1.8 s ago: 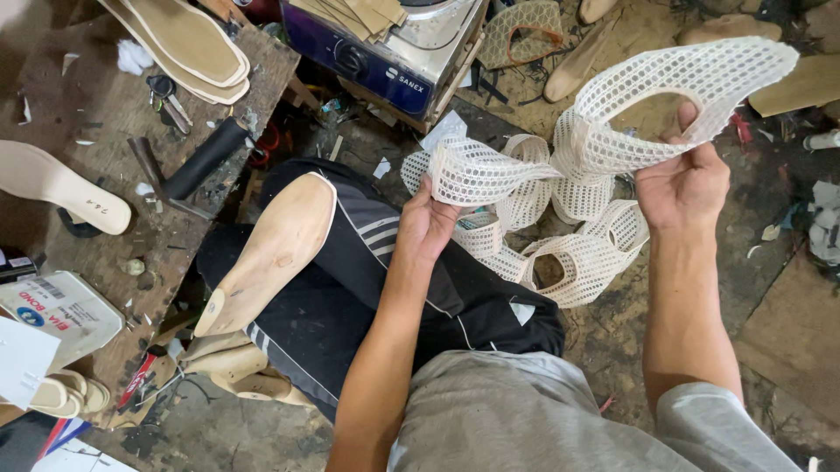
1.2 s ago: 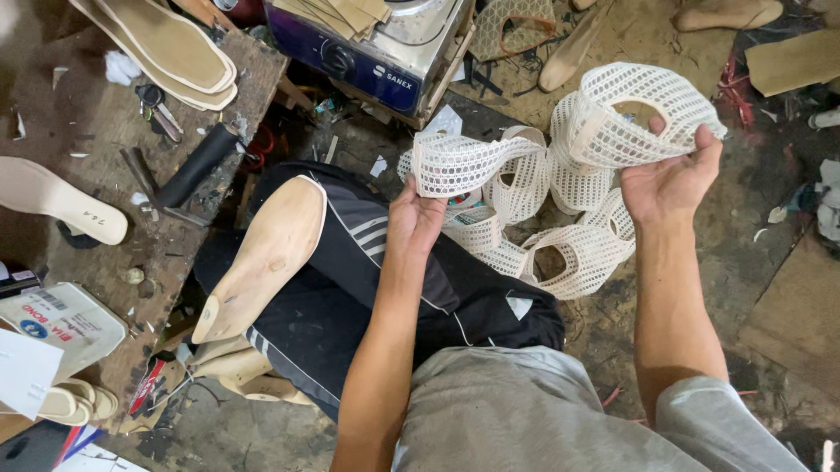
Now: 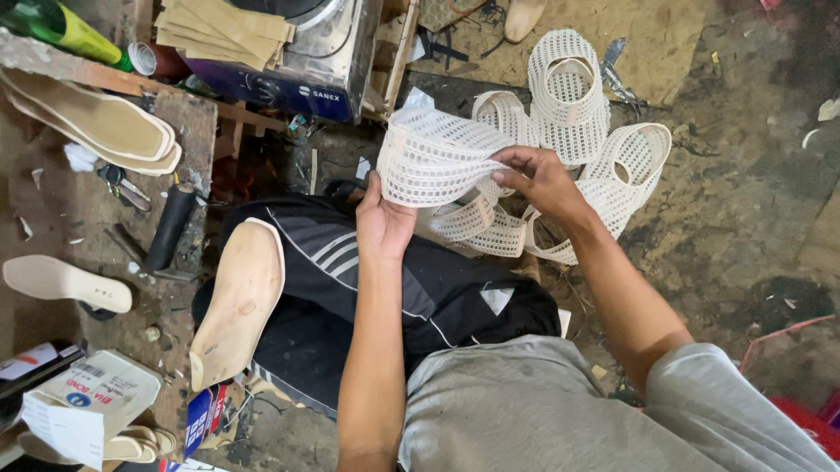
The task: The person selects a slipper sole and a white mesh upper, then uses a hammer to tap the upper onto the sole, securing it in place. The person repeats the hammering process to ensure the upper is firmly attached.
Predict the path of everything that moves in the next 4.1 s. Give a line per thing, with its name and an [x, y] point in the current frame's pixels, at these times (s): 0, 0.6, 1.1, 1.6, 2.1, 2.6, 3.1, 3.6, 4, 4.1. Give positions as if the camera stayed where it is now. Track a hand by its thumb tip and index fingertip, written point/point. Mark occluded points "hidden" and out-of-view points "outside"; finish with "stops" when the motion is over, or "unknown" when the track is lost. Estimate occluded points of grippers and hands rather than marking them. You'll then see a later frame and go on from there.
white mesh shoe upper: [444, 164] [472, 128] [448, 116] [448, 116] hidden hidden hidden hidden hidden hidden
white mesh shoe upper: [440, 131] [443, 116] [408, 120] [408, 120] hidden hidden hidden hidden hidden hidden
white mesh shoe upper: [566, 76] [566, 76] [576, 75] [544, 77] [425, 86] stops
white mesh shoe upper: [564, 229] [564, 229] [564, 229] [564, 229] [564, 229] [546, 185] [509, 150] [469, 124] [477, 112] [479, 108]
left hand: [370, 170]/[387, 153] [462, 184]/[457, 160] [460, 199]/[458, 179] [466, 188]/[468, 170] [456, 196]/[459, 178] [460, 198]/[463, 182] [386, 159]/[414, 144] [405, 159]/[397, 141] [379, 156]/[402, 142] [381, 156]/[400, 146]
right hand: [493, 175]/[489, 167] [541, 145]/[549, 127] [585, 91]/[592, 83] [553, 133]/[556, 124] [589, 187]/[642, 154] [569, 178]/[573, 170] [572, 146]/[581, 149] [550, 127]/[532, 113] [551, 124]/[552, 94] [553, 122]/[553, 92]

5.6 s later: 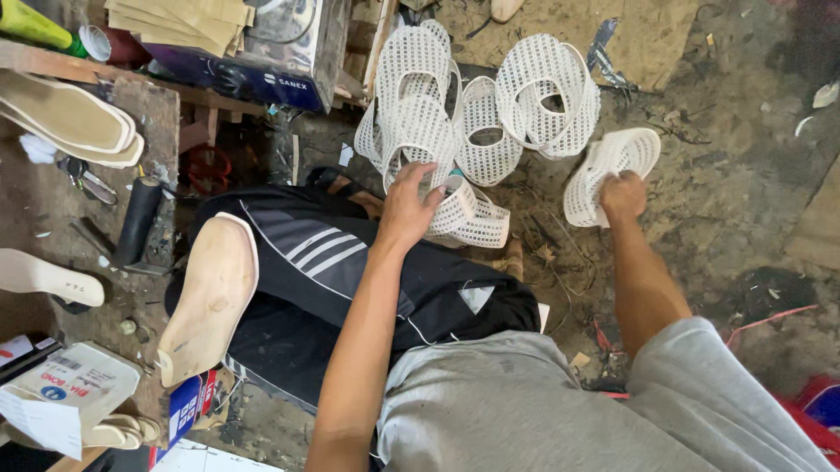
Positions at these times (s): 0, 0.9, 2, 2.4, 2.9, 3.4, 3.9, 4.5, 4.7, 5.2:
wooden shoe last with insole: [210, 296] [210, 296] [210, 296] [210, 296] [210, 296] [210, 296] [210, 296] [228, 285] [232, 285] [267, 253]
white mesh shoe upper: [610, 173] [484, 129] [85, 308] [88, 318] [216, 293] [97, 327] [180, 290] [202, 274] [204, 282] [244, 263]
left hand: [440, 190]/[433, 166] [368, 201]/[365, 193] [181, 383]/[140, 386] [167, 413]/[131, 435] [222, 386]/[200, 384] [125, 431]/[64, 438] [204, 375]/[171, 370] [225, 363]/[195, 357] [218, 378]/[182, 369] [229, 355]/[195, 346]
right hand: [607, 162]/[616, 170] [643, 69]/[629, 79] [334, 136]/[332, 142] [173, 176]/[164, 163] [290, 169]/[284, 161] [183, 156]/[193, 157] [219, 188]/[235, 181] [256, 161]/[258, 161] [279, 150]/[280, 150] [315, 126]/[319, 128]

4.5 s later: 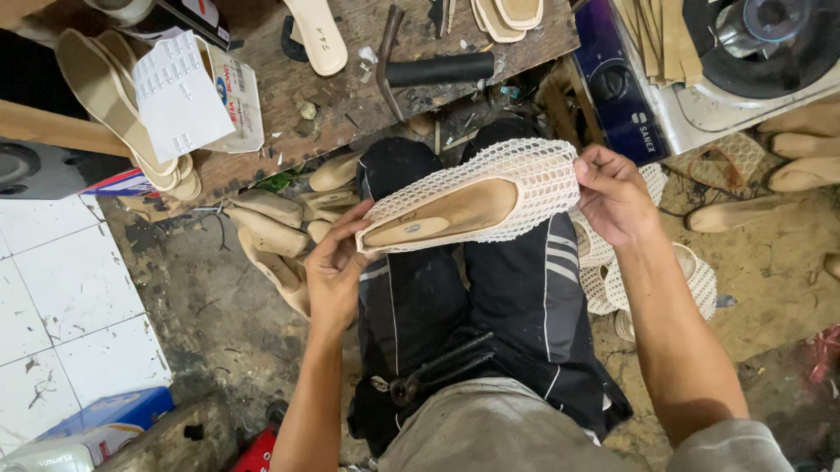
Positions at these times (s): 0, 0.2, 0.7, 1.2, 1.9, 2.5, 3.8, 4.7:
wooden shoe last with insole: [459, 207] [472, 215] [519, 226] [517, 228] [514, 231] [477, 232] [368, 175] [395, 195]
metal hammer-head lasting pliers: [440, 367] [440, 367] [440, 367] [440, 367] [440, 367] [440, 367] [440, 367] [462, 235]
white mesh shoe upper: [492, 194] [495, 202] [522, 218] [516, 218] [514, 219] [508, 221] [403, 141] [406, 175]
left hand: [377, 249]/[370, 221] [391, 266]/[384, 231] [445, 271]/[434, 236] [442, 276]/[428, 241] [438, 278]/[421, 244] [397, 266]/[390, 240] [370, 149]/[335, 80] [402, 201]/[386, 143]
right hand: [581, 164]/[579, 164] [596, 175]/[596, 175] [621, 186]/[622, 191] [620, 181]/[618, 188] [616, 181]/[617, 192] [598, 197]/[601, 201] [428, 342]/[429, 322] [480, 271]/[464, 241]

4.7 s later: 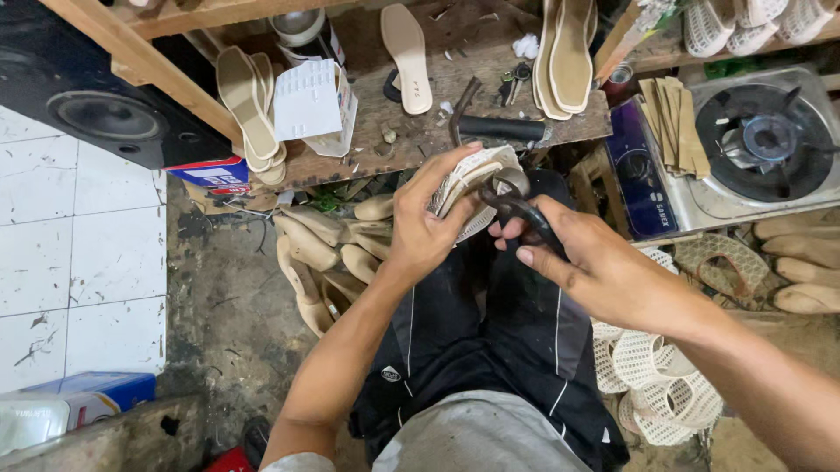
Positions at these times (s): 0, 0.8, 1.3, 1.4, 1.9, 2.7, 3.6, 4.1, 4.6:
wooden shoe last with insole: [470, 186] [447, 188] [438, 199] [439, 191] [478, 273] [484, 275] [519, 231] [474, 205] [487, 269]
metal hammer-head lasting pliers: [522, 212] [463, 192] [449, 201] [458, 226] [530, 234] [515, 220] [503, 384] stops
white mesh shoe upper: [479, 177] [454, 168] [442, 168] [445, 158] [483, 247] [487, 256] [497, 237] [478, 217] [483, 239]
left hand: [469, 199]/[472, 148] [446, 189]/[445, 137] [435, 163]/[444, 128] [432, 156]/[434, 105] [485, 219]/[481, 185] [489, 243]/[490, 205] [421, 202]/[443, 176] [437, 190]/[459, 174] [468, 273]/[468, 232]
right hand: [525, 256]/[514, 234] [463, 235]/[478, 218] [466, 242]/[474, 224] [473, 264]/[479, 244] [532, 264]/[532, 264] [520, 251]/[527, 254] [574, 285]/[551, 257] [557, 267]/[553, 221] [544, 269]/[547, 236]

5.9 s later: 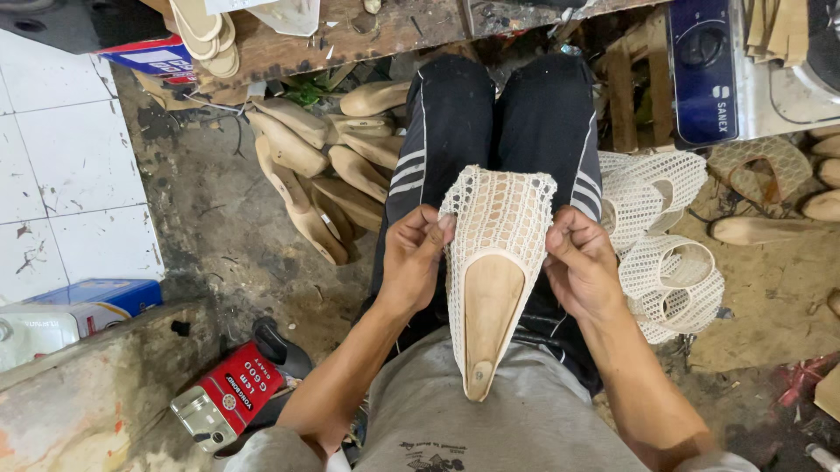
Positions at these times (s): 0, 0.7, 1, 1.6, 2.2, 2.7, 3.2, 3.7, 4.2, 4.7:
wooden shoe last with insole: [493, 288] [494, 270] [491, 320] [489, 396] [467, 347] [547, 303] [534, 304] [464, 232] [469, 216] [466, 128]
metal hammer-head lasting pliers: [509, 352] [509, 352] [509, 352] [509, 352] [509, 352] [509, 352] [509, 352] [509, 352] [509, 352] [462, 310]
white mesh shoe upper: [496, 243] [497, 232] [497, 291] [484, 362] [461, 350] [544, 293] [549, 319] [457, 198] [472, 216] [485, 110]
left hand: [446, 220]/[448, 230] [447, 206]/[447, 217] [451, 254]/[449, 253] [435, 423]/[428, 438] [425, 309]/[421, 310] [527, 281]/[523, 271] [537, 325]/[533, 247] [442, 214]/[429, 176] [406, 167]/[409, 126] [478, 84]/[471, 46]
right hand: [552, 229]/[557, 234] [549, 217]/[556, 221] [551, 287]/[556, 283] outside [508, 376]/[508, 320] [677, 197]/[606, 130] [693, 269]/[622, 154] [532, 175]/[536, 125] [533, 232]/[493, 226] [465, 318]/[470, 290]

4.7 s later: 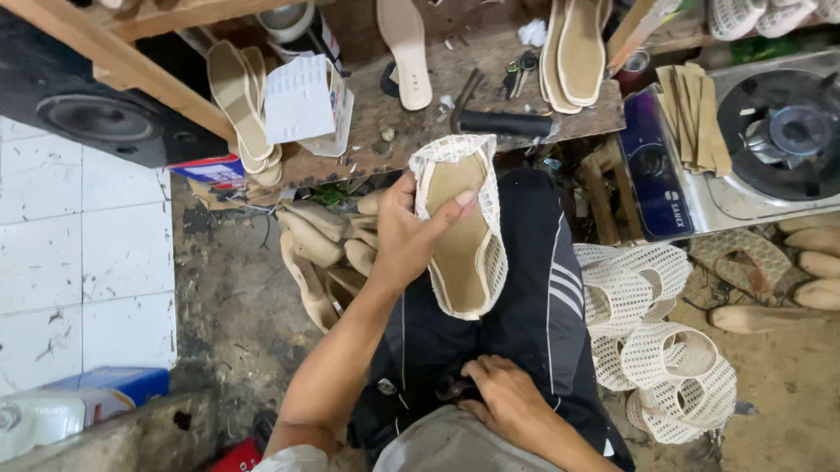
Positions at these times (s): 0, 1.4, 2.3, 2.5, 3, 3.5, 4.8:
wooden shoe last with insole: [458, 229] [504, 212] [485, 207] [485, 210] [491, 213] [499, 226] [505, 232]
metal hammer-head lasting pliers: [459, 388] [631, 192] [567, 204] [579, 200] [581, 197] [583, 197] [608, 206]
white mesh shoe upper: [472, 216] [536, 199] [548, 187] [552, 191] [553, 193] [538, 206] [530, 214]
left hand: [466, 198]/[460, 172] [537, 225]/[547, 170] [533, 201]/[545, 159] [530, 209]/[548, 164] [539, 203]/[551, 161] [537, 190]/[546, 165] [542, 188]/[552, 165]
right hand: [467, 407]/[471, 377] [585, 243]/[592, 232] [569, 241]/[582, 222] [591, 250]/[597, 235] [574, 240]/[595, 229] [563, 232]/[586, 223] [553, 236]/[571, 227]

